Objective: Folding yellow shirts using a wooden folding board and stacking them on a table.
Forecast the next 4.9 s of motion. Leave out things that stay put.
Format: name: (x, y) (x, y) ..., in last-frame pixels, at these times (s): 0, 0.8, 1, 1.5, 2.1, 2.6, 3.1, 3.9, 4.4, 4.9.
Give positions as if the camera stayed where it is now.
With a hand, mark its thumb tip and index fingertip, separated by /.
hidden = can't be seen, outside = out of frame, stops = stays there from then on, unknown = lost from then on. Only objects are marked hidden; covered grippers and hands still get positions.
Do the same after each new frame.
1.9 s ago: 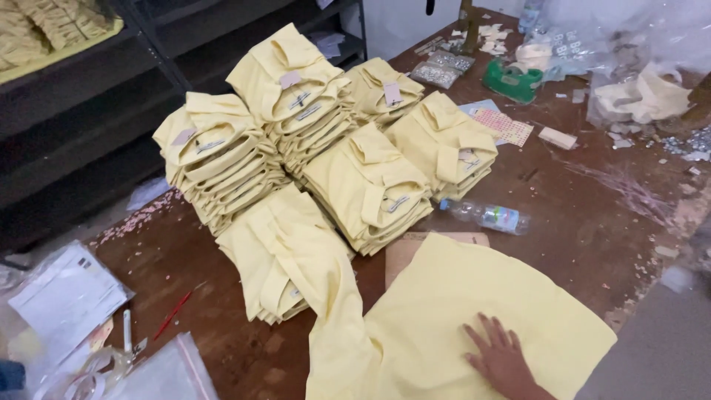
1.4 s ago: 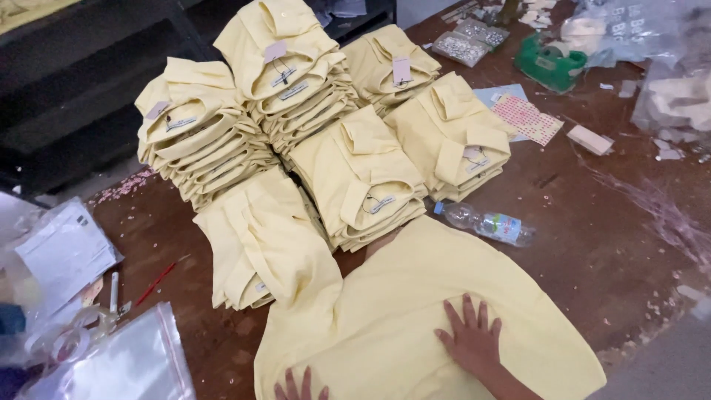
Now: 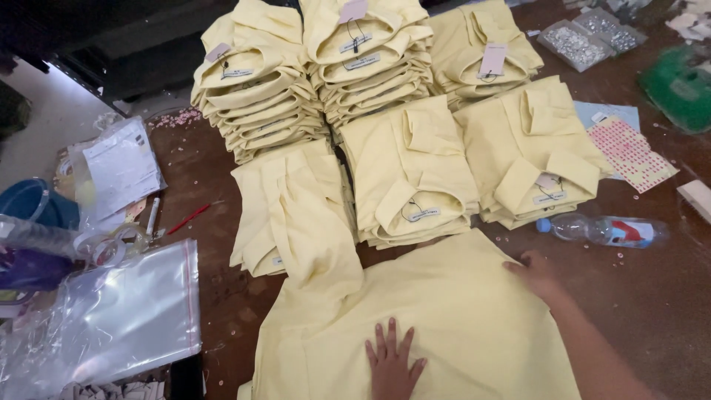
yellow long-sleeved shirt: (422, 328) (428, 337) (428, 344) stops
wooden folding board: hidden hidden hidden (377, 371) (369, 359) outside outside outside outside outside
left hand: (425, 358)/(412, 328) outside/(340, 385) outside outside (268, 386)/(264, 357) outside outside outside unknown

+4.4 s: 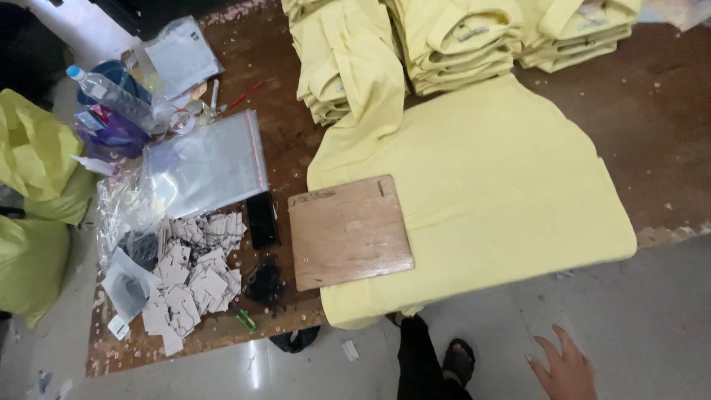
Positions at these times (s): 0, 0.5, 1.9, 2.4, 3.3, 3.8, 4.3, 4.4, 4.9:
yellow long-sleeved shirt: (467, 200) (467, 200) (456, 193) (455, 192) (454, 194) (459, 190) (456, 184) (459, 184) (459, 199)
right hand: (530, 359)/(535, 341) (505, 310)/(508, 309) (442, 261)/(447, 238) (476, 237)/(498, 216) (587, 218)/(624, 213) (537, 329)/(551, 317) unknown

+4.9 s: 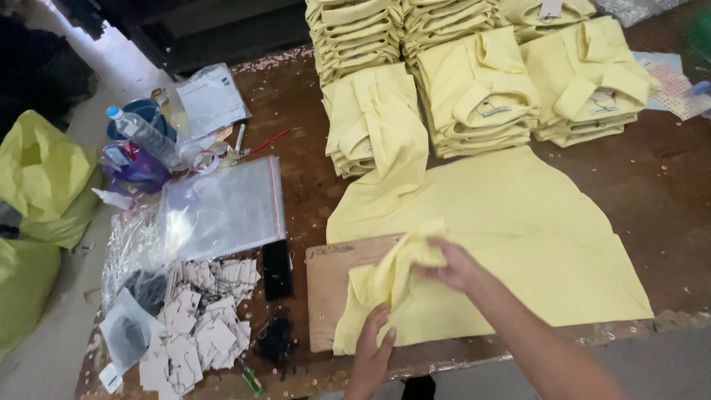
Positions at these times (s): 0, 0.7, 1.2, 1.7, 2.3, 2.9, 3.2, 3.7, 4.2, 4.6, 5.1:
yellow long-sleeved shirt: (483, 256) (479, 235) (497, 225) (495, 226) (484, 208) (486, 204) (479, 241) (484, 245) (484, 256) (487, 251) (487, 244)
left hand: (395, 328)/(390, 305) (371, 302)/(372, 299) (445, 267)/(420, 236) (404, 291)/(384, 265) (376, 201)/(357, 184) (372, 193)/(369, 199) (366, 260)/(359, 257) (366, 243)/(364, 244) (371, 254)/(369, 260) (371, 233)/(357, 222) (379, 236)/(360, 221)
right hand: (426, 243)/(415, 242) (563, 241)/(565, 241) (426, 260)/(415, 235) (452, 239)/(450, 209) (521, 155)/(532, 143) (544, 168)/(545, 159) (588, 233)/(586, 215) (610, 251)/(604, 228) (606, 281)/(596, 273) (504, 229)/(506, 207) (523, 219)/(539, 200)

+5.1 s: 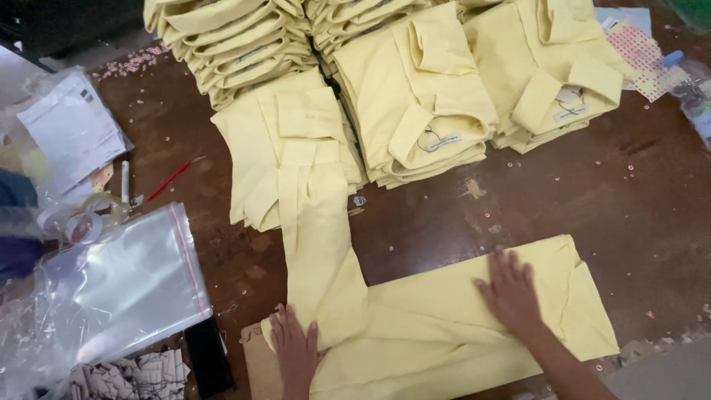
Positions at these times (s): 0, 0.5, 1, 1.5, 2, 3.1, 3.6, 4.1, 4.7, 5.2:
yellow long-sleeved shirt: (439, 322) (442, 319) (442, 325) (443, 367) outside (425, 361) (423, 355) stops
left hand: (313, 325)/(288, 306) (307, 303)/(277, 291) (322, 257)/(325, 251) outside/(395, 387) (346, 390)/(355, 370) outside/(298, 380) outside/(299, 377) outside/(291, 383) outside/(302, 388) outside/(306, 383)
right hand: (477, 281)/(493, 251) (524, 257)/(546, 238) (460, 293)/(463, 272) (401, 345)/(387, 350) outside (360, 374)/(358, 349) (365, 377)/(369, 382) (363, 377)/(374, 388) (386, 378)/(398, 389) (386, 370)/(385, 366)

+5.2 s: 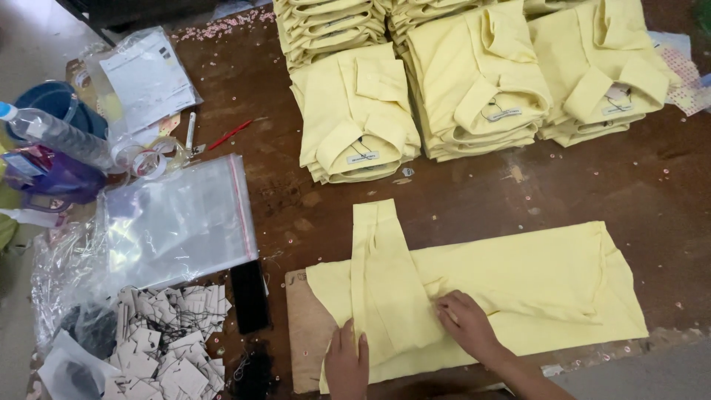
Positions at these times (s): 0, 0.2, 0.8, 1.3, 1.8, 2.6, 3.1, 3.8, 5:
yellow long-sleeved shirt: (472, 300) (468, 296) (468, 299) (493, 296) (499, 305) (467, 317) (465, 312) (464, 314) (355, 333)
left hand: (365, 336)/(354, 320) (402, 330)/(394, 307) (436, 315)/(426, 291) (501, 294)/(482, 280) (657, 364)/(632, 322) (566, 358)/(556, 339) (575, 362)/(570, 359) (610, 344)/(587, 315) (316, 399)/outside
right hand: (437, 309)/(435, 307) (405, 282)/(402, 261) (384, 274)/(380, 248) (608, 261)/(609, 231) (615, 257)/(610, 234) (544, 271)/(533, 272) (604, 303)/(580, 289) (586, 305)/(565, 298) (312, 291)/(314, 281)

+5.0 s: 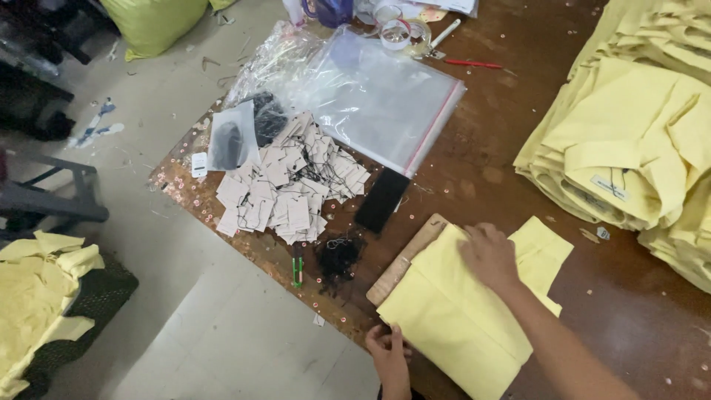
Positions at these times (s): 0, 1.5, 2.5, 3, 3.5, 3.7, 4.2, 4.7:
yellow long-sleeved shirt: (467, 311) (520, 352) (528, 342) (541, 335) (548, 346) (525, 338) (453, 264) (448, 260)
wooden folding board: (407, 260) (501, 399) (522, 366) outside (645, 390) stops
left hand: (393, 323)/(385, 327) outside/(476, 396) outside/(500, 382) outside/(496, 388) outside (468, 380)/(464, 395) (383, 293)/(383, 290) (306, 210)/(294, 193)
right hand: (461, 247)/(461, 240) (598, 387)/(597, 373) outside outside outside/(618, 396) outside/(526, 389) (409, 324)/(423, 292) (403, 315)/(420, 285)

